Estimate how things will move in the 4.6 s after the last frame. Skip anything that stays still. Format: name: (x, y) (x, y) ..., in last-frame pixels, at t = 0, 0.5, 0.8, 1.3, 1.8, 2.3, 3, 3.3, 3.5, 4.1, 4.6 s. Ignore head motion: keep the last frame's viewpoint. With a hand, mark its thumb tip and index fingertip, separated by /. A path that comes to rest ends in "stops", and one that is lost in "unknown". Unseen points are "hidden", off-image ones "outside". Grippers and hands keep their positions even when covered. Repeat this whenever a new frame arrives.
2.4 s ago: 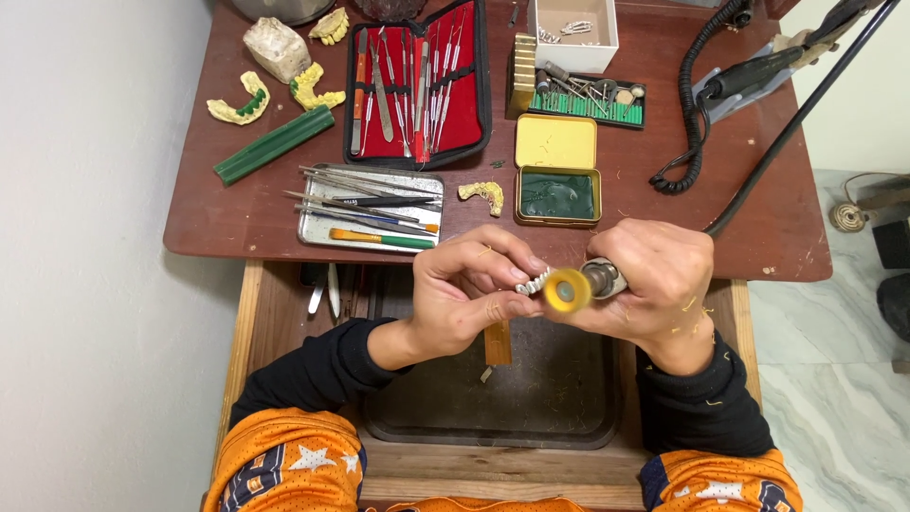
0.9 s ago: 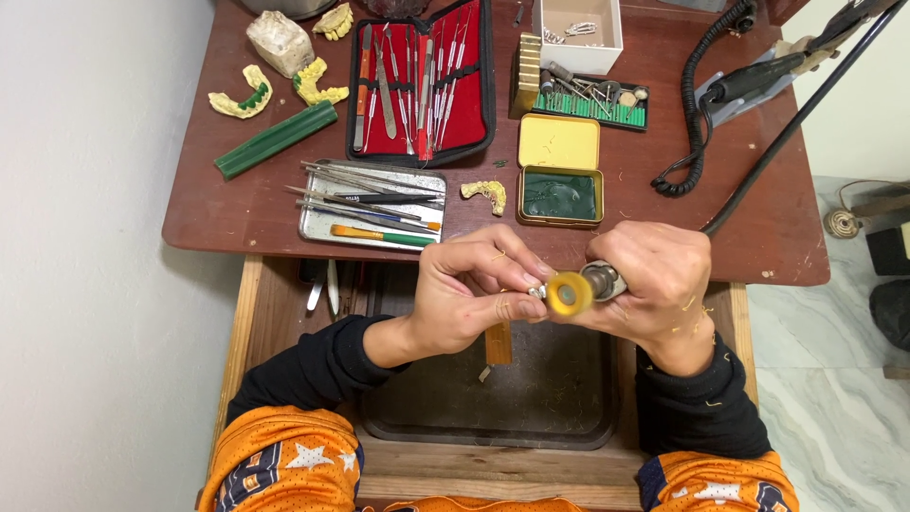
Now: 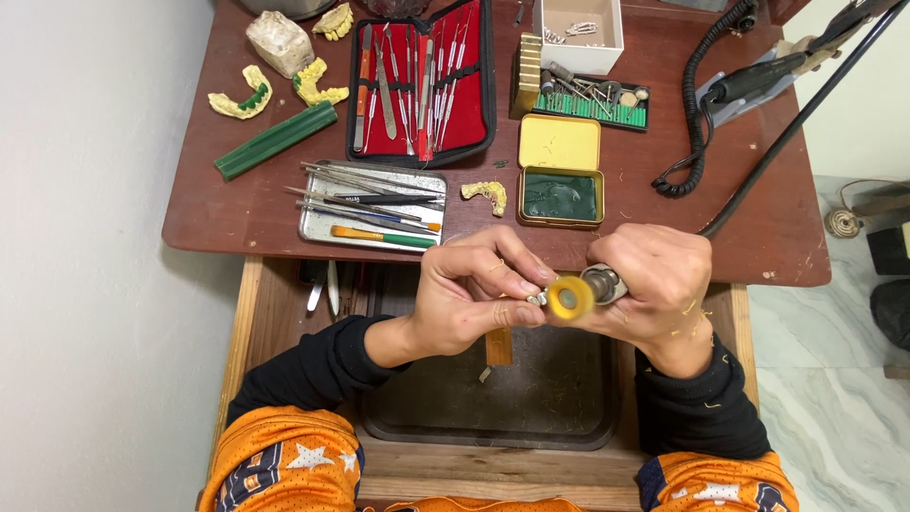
left hand: (539, 318)/(532, 294) (540, 313)/(533, 290) (538, 315)/(531, 291) (538, 322)/(531, 298) (538, 312)/(533, 292) (540, 320)/(533, 299) (540, 324)/(532, 301) (537, 324)/(527, 295) (538, 323)/(527, 289) (544, 317)/(518, 293) (548, 318)/(508, 302)

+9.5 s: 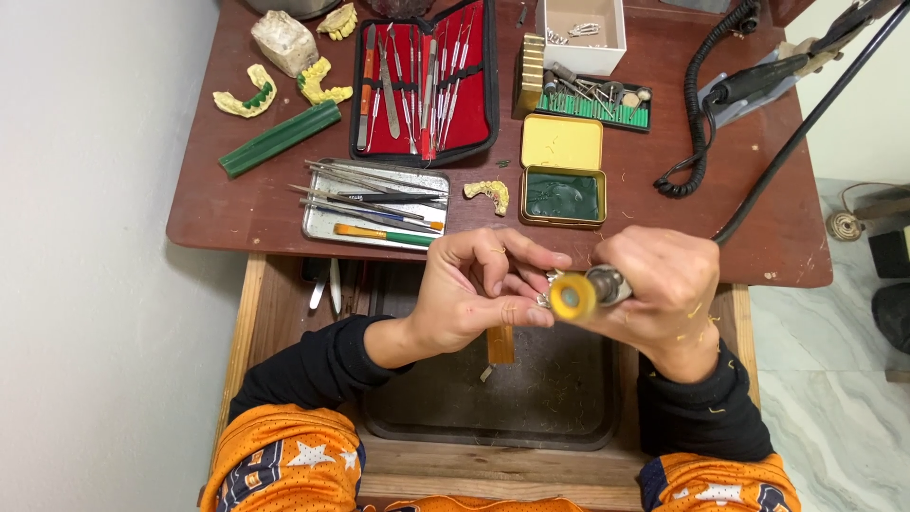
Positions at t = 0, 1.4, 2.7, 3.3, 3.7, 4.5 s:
rotary handpiece with yellow buffing wheel: (606, 286) (610, 275) (623, 278) (612, 273) (614, 274) (608, 280)
left hand: (548, 321)/(500, 296) (544, 321)/(493, 298) (542, 304)/(494, 289) stops
right hand: (553, 283)/(602, 278) (550, 277)/(609, 271) (556, 265)/(611, 270) (556, 255)/(606, 269) (559, 258)/(607, 270) (551, 278)/(603, 276)

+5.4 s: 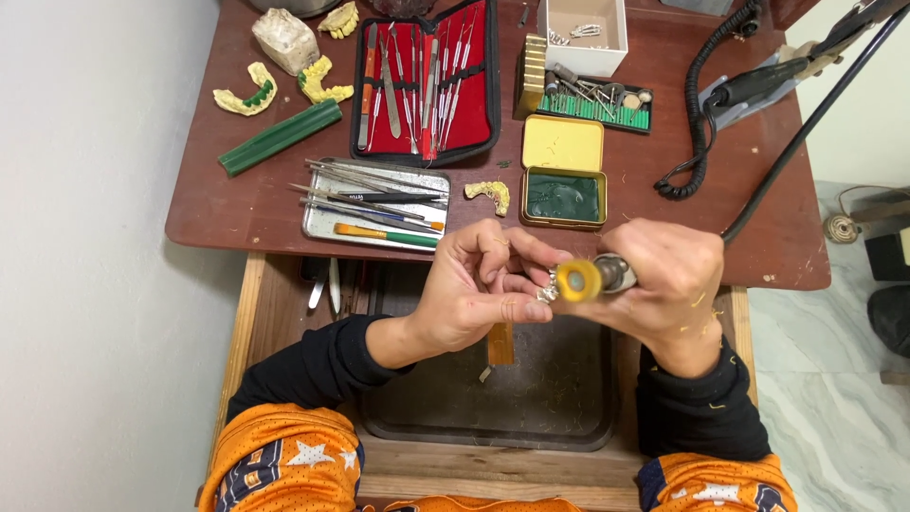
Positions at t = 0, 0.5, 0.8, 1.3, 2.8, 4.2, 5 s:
rotary handpiece with yellow buffing wheel: (611, 273) (606, 281) (612, 275) (610, 279) (647, 271) (628, 228) (464, 215)
silver dental grill: (550, 286) (548, 281) (550, 284) (550, 286) (555, 276) (479, 232) hidden
left hand: (544, 312)/(494, 283) (544, 310)/(492, 281) (545, 314)/(492, 285) (546, 311)/(495, 284) (542, 304)/(489, 273) (484, 263)/(468, 248) (636, 456)/(638, 448)
right hand: (555, 263)/(607, 268) (548, 285)/(605, 275) (549, 285)/(609, 268) (553, 264)/(604, 271) (555, 309)/(635, 258) (549, 234)/(627, 244) (428, 218)/(495, 204)

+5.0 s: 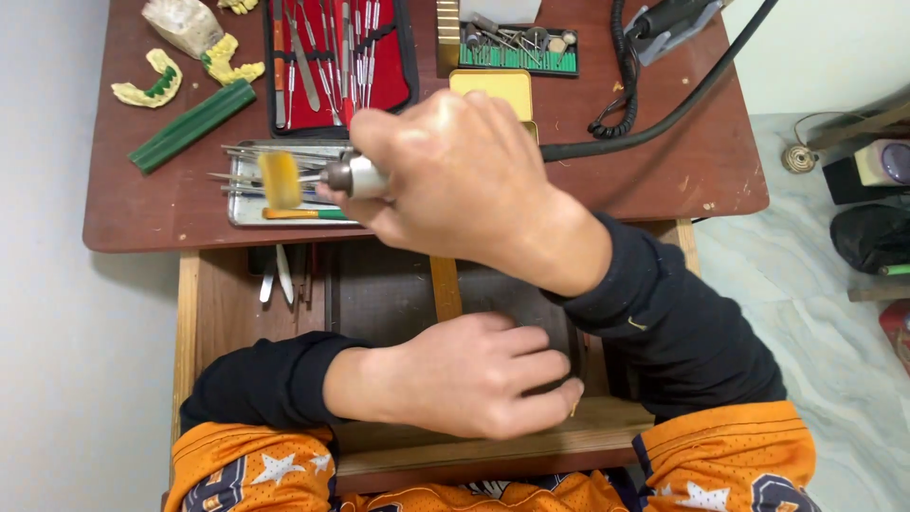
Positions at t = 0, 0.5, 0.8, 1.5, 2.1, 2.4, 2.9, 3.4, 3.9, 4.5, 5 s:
rotary handpiece with yellow buffing wheel: (364, 176) (386, 179) (497, 132) (533, 184) (505, 149) (485, 175) (491, 185) (484, 194) stops
white polishing compound block: (182, 24) (182, 24) (182, 24) (181, 19) outside (338, 165) (390, 208) (399, 217) stops
left hand: (567, 393)/(570, 385) (532, 350)/(525, 349) (458, 389)/(478, 355) (187, 42)/(145, 16) outside (348, 208)/(315, 121) (407, 247)/(354, 185) (419, 262)/(371, 180) (421, 263)/(364, 189) (424, 259)/(368, 194) (421, 259)/(363, 198)
right hand: (327, 185)/(393, 160) (356, 188)/(410, 168) (427, 160)/(484, 138) (521, 204)/(531, 162) (484, 172)/(479, 116) (470, 199)/(460, 143) (425, 250)/(519, 198) (429, 263)/(514, 197) stops

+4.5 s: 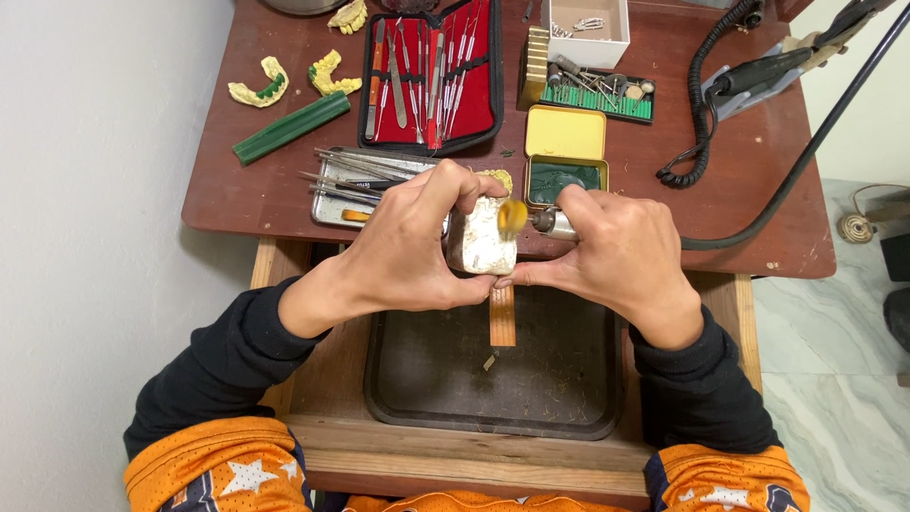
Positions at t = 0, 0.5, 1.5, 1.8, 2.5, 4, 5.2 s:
rotary handpiece with yellow buffing wheel: (563, 223) (564, 224) (565, 223) (568, 225) (562, 227) (576, 196) (627, 205)
white polishing compound block: (485, 235) (483, 237) (484, 236) (485, 237) (486, 241) (304, 22) (309, 32)
left hand: (507, 280)/(470, 213) (504, 279)/(466, 216) (505, 279)/(470, 213) (501, 282)/(450, 216) (502, 281)/(459, 220) (325, 33)/(268, 14) (469, 212)/(484, 202)
right hand: (504, 284)/(592, 232) (506, 282)/(588, 229) (504, 282)/(591, 229) (507, 288)/(592, 231) (503, 285)/(592, 234) (560, 213)/(567, 165) (609, 226)/(614, 177)

